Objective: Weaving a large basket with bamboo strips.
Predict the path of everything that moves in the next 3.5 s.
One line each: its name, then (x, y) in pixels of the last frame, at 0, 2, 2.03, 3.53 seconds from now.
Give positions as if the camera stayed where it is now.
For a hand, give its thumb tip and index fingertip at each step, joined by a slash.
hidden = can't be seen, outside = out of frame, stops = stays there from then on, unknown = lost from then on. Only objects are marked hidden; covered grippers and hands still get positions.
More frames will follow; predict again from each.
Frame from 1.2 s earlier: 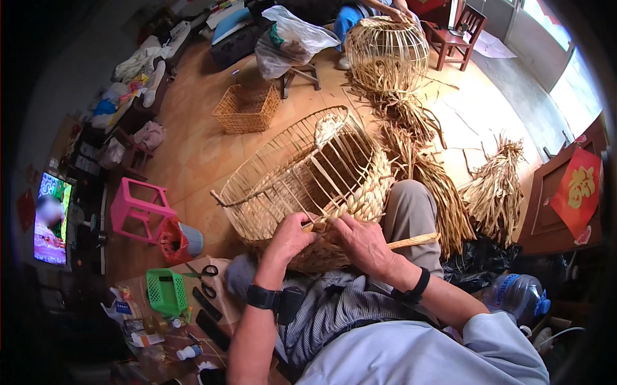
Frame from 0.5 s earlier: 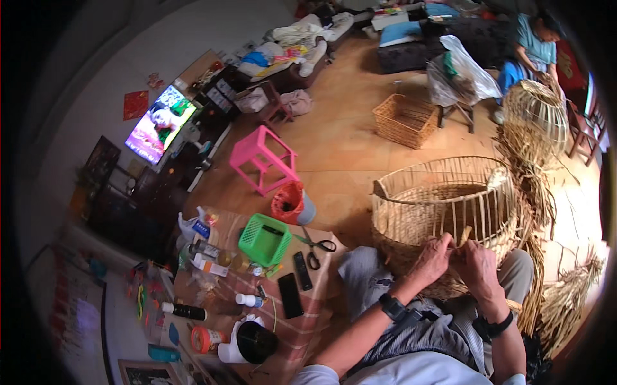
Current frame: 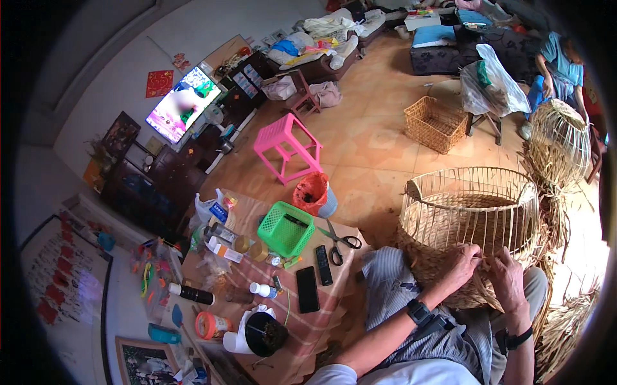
large oval woven basket: (469, 229) (478, 225) (478, 224) (483, 224)
long flat weaving strip: (485, 259) (502, 276) (495, 281) (516, 264)
left hand: (478, 259)/(476, 255) (473, 260)/(472, 255) (472, 261)/(472, 255) (463, 259)/(473, 245)
right hand: (485, 271)/(489, 263) (547, 275)/(552, 270) (536, 277)/(543, 269) (555, 263)/(558, 264)

